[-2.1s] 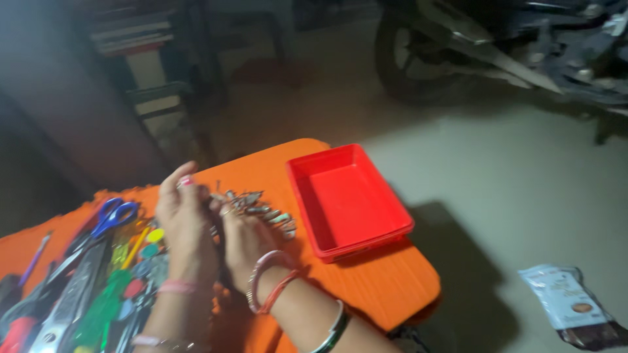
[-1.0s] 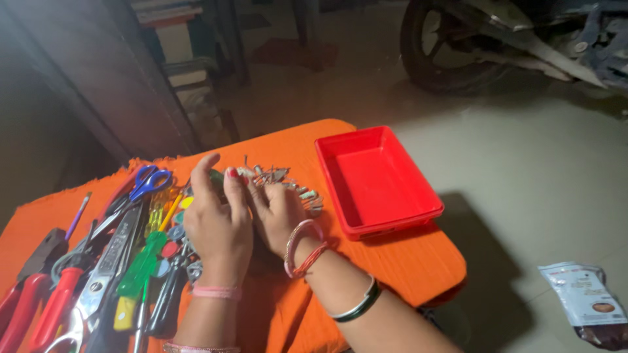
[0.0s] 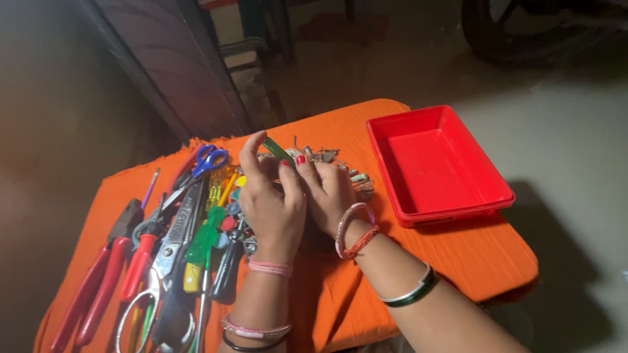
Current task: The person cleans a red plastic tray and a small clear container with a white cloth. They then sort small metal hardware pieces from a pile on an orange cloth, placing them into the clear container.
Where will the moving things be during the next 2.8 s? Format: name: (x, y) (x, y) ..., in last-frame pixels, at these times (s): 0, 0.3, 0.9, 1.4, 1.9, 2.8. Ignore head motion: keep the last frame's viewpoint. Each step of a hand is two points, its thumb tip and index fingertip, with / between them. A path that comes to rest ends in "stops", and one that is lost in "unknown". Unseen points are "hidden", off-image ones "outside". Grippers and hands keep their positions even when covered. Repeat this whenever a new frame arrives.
small green-handled screwdriver: (281, 154) (255, 151) (265, 154) (264, 153) (255, 158) (285, 173)
left hand: (284, 164)/(261, 134) (255, 150)/(219, 125) (279, 158)/(237, 135) (278, 161)/(239, 136) (265, 165)/(235, 142) (273, 153)/(262, 148)
right hand: (299, 159)/(299, 185) (293, 173)/(295, 184) (299, 178)/(301, 191) (295, 176)/(295, 181) (287, 188)/(295, 190) (296, 185)/(291, 164)

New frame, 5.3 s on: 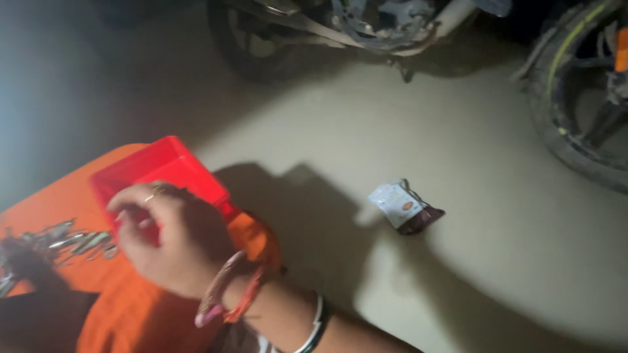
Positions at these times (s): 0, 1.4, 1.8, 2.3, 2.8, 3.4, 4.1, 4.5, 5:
small clear container with hinged lid: hidden (352, 183) (115, 199) outside outside outside outside outside outside
left hand: (90, 246)/(62, 230) (362, 210)/(348, 140) (112, 236)/(33, 139) outside outside outside outside outside outside
right hand: (124, 227)/(121, 216) (386, 171)/(368, 175) (166, 199)/(157, 150) outside outside outside outside outside outside

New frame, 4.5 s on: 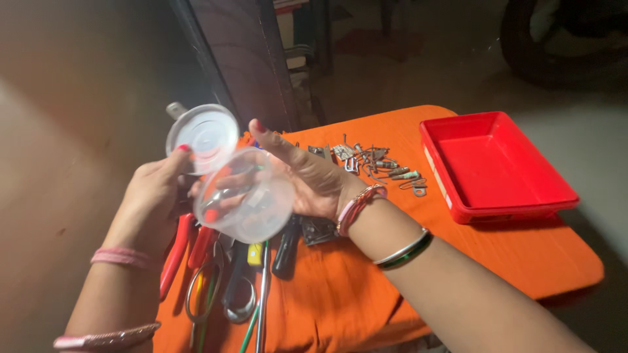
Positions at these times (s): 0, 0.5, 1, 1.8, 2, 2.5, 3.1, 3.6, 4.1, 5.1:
small clear container with hinged lid: (243, 194) (341, 247) (398, 249) (379, 216) (378, 217) (367, 193) (326, 160) (383, 138) (377, 96) (303, 184)
white cloth: (422, 326) (422, 326) outside (363, 314) (372, 323) (371, 335) (369, 351) (147, 71) (300, 182) (336, 294)
left hand: (184, 150)/(202, 165) (271, 194)/(279, 226) outside (314, 300)/(324, 271) (321, 301)/(330, 275) (335, 313)/(339, 283) (322, 321)/(332, 302) (287, 212)/(278, 169) (350, 127)/(321, 74) (315, 230)/(322, 217)
right hand: (265, 130)/(221, 167) (348, 171)/(321, 189) (415, 169)/(383, 174) (402, 141)/(370, 148) (402, 141)/(368, 151) (384, 113)/(350, 126) (338, 82)/(311, 102) (388, 52)/(359, 69) (386, 45)/(353, 72) (284, 143)/(276, 165)

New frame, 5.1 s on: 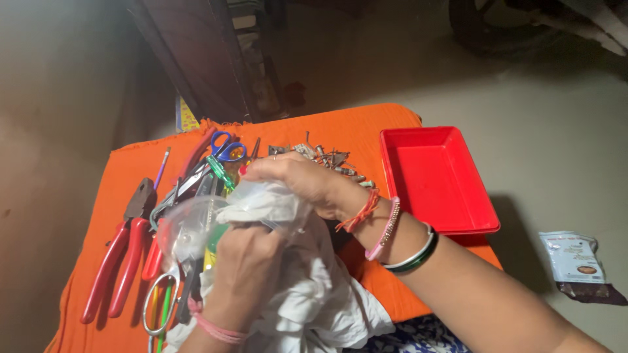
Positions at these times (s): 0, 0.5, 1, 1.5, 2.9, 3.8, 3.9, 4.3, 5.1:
small clear container with hinged lid: (267, 206) (267, 196) (271, 193) (276, 189) (274, 162) (295, 143) (292, 141) (292, 114) (283, 167)
white cloth: (299, 279) (303, 270) (307, 267) (297, 255) (295, 223) (304, 225) (304, 222) (294, 208) (253, 182)
left hand: (280, 244)/(286, 232) (277, 240)/(278, 209) (286, 246)/(285, 211) (275, 242)/(280, 202) (290, 204)/(275, 180) (297, 210)/(283, 171) (300, 203)/(282, 165) (273, 161)/(273, 146) (258, 169)/(234, 132)
right hand: (247, 170)/(240, 185) (268, 161)/(248, 158) (264, 156)/(245, 160) (273, 150)/(252, 167) (290, 133)/(269, 131) (309, 113)/(280, 130) (314, 109)/(273, 124) (313, 130)/(279, 117) (296, 137)/(273, 161)

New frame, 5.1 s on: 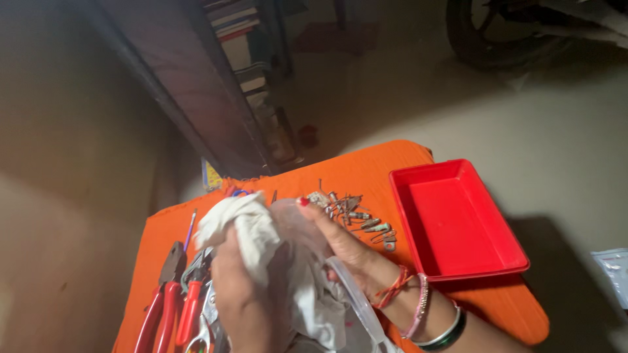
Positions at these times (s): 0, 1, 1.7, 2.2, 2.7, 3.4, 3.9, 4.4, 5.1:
small clear container with hinged lid: (299, 233) (305, 232) (277, 211) (299, 214) (299, 208) (316, 204) (305, 206) (322, 189) (288, 215)
white cloth: (270, 260) (291, 262) (284, 276) (297, 290) (293, 280) (309, 262) (293, 250) (277, 225) (281, 272)
left hand: (274, 246)/(249, 215) (267, 212)/(275, 194) (239, 216)/(231, 202) (254, 209)/(260, 190) (238, 205)/(235, 193) (292, 220)/(271, 208) (260, 217)/(246, 212) (240, 222)/(226, 216) (245, 211)/(234, 200)
right hand: (308, 206)/(291, 225) (298, 232)/(294, 221) (291, 214)/(304, 185) (296, 216)/(287, 194) (318, 201)/(295, 189) (314, 213)/(303, 191) (320, 199)/(298, 193) (362, 182)/(317, 184) (319, 199)/(285, 215)

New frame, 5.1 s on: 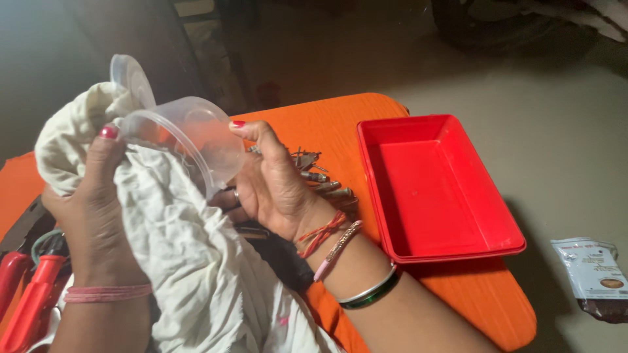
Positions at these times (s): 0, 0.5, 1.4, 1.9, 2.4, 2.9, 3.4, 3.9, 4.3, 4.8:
small clear container with hinged lid: (188, 144) (220, 164) (256, 250) (236, 266) (235, 257) (235, 272) (237, 263) (230, 257) (227, 236) (223, 253)
white cloth: (177, 235) (202, 245) (200, 242) (195, 218) (208, 226) (188, 245) (194, 268) (192, 239) (147, 205) (107, 206)
left hand: (110, 130)/(93, 111) (147, 156)/(134, 122) (218, 201)/(216, 168) (200, 162)/(177, 134) (229, 201)/(218, 173) (201, 151)/(169, 142) (225, 176)/(223, 159) (211, 175)/(188, 168) (113, 173)/(123, 147) (25, 176)/(29, 155)
right hand: (241, 122)/(188, 148) (237, 135)/(195, 131) (237, 111)/(185, 126) (211, 126)/(167, 146) (240, 110)/(184, 136) (222, 118)/(177, 133) (227, 117)/(181, 130) (231, 116)/(181, 125) (274, 85)/(210, 93) (257, 98)/(225, 125)

